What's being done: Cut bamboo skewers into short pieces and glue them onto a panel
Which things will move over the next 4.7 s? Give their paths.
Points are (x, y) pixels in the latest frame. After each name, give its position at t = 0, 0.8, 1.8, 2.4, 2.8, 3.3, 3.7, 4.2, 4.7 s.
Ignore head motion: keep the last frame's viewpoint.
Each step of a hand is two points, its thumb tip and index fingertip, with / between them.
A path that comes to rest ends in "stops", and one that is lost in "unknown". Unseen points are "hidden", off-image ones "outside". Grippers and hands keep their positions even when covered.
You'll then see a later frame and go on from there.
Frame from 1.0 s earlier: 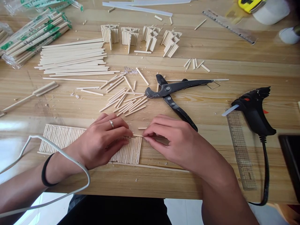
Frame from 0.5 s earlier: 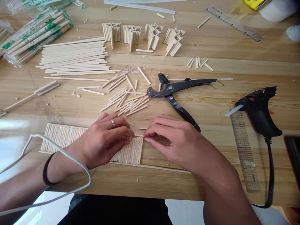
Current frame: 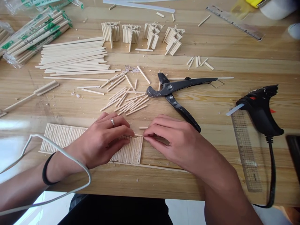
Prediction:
black hot glue gun: (261, 108) (261, 108) (252, 102) (243, 157) (181, 161) stops
long bamboo skewer: (142, 136) (140, 136) (151, 140) (151, 141) (141, 138) stops
right hand: (146, 133)/(144, 140) (146, 134)/(144, 141) (244, 110)/(250, 104) (207, 150)/(209, 155) (167, 160)/(165, 166) (159, 155)/(169, 167) (159, 155)/(171, 169) (161, 154)/(175, 168) (159, 155)/(169, 166)

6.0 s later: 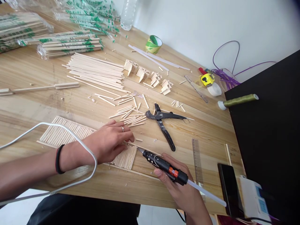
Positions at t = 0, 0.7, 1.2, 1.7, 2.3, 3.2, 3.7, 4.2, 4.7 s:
black hot glue gun: (166, 167) (164, 171) (156, 166) (155, 165) (154, 163) (154, 161) (155, 164) (155, 165) (158, 167)
right hand: (154, 167)/(155, 166) (155, 175)/(157, 159) (145, 164)/(150, 175) (143, 163)/(151, 174) (143, 160)/(154, 173) (142, 158)/(153, 171) (143, 161)/(155, 175) (143, 161)/(157, 176) (147, 165)/(152, 177)

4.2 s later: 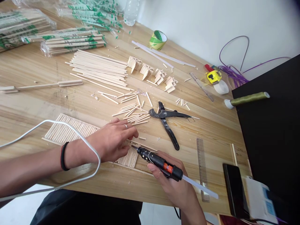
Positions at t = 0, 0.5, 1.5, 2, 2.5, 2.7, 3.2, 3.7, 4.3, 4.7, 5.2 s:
black hot glue gun: (160, 164) (164, 168) (203, 179) (256, 185) (206, 157) (209, 155) stops
right hand: (147, 160)/(160, 174) (151, 164)/(156, 175) (165, 168)/(163, 171) (205, 165)/(205, 168) (194, 161)/(198, 155) (202, 163)/(206, 156) (134, 165)/(146, 138) (135, 165)/(144, 138) (135, 164)/(146, 138) (162, 160)/(166, 147) (173, 167)/(173, 159)

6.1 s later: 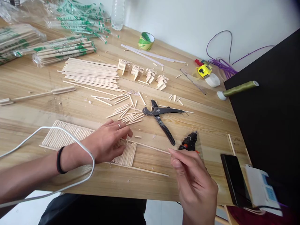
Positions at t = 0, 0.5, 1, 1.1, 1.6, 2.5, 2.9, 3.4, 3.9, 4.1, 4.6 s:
right hand: (174, 160)/(168, 152) (170, 154)/(174, 148) (169, 156)/(170, 158) (170, 156)/(167, 156) (164, 158)/(162, 155) (173, 157)/(165, 156) (176, 161)/(168, 155) (180, 160)/(172, 155) (159, 159)/(160, 157) (156, 159)/(159, 163) (162, 156)/(157, 155)

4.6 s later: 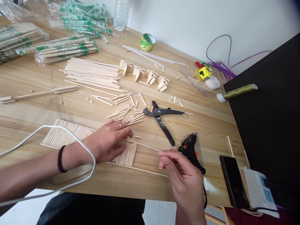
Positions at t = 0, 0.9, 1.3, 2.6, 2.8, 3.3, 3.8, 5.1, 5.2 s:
black hot glue gun: (190, 148) (190, 148) (188, 149) (148, 158) (147, 158) (145, 157) (144, 157) (147, 156) (147, 156)
long bamboo skewer: (145, 146) (145, 146) (146, 146) (139, 144) stops
left hand: (124, 143)/(130, 140) (120, 139)/(125, 138) (115, 142)/(124, 139) (119, 143)/(122, 135) stops
right hand: (162, 156)/(157, 155) (200, 154)/(197, 147) (189, 158)/(195, 148) (137, 157)/(143, 166) (136, 156)/(140, 165) (134, 156)/(140, 165) (133, 156)/(140, 166) (135, 156)/(140, 164) (135, 156)/(140, 163)

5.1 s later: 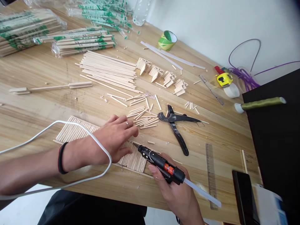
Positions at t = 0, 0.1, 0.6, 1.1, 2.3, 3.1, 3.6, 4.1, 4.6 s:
black hot glue gun: (162, 164) (162, 165) (162, 167) (165, 168) (227, 167) (215, 159) stops
left hand: (130, 149)/(134, 139) (130, 148)/(134, 139) (131, 148)/(134, 139) (126, 131)/(131, 132) (128, 112)/(128, 116) (132, 144)/(136, 131) (118, 165)/(148, 146) (126, 162)/(154, 145) (125, 160)/(153, 142)
right hand: (149, 163)/(153, 171) (150, 163)/(153, 170) (150, 165)/(154, 175) (155, 166)/(158, 176) (215, 168)/(222, 169) (230, 175)/(223, 167) (147, 174)/(158, 151) (146, 171)/(155, 150) (143, 170)/(150, 145)

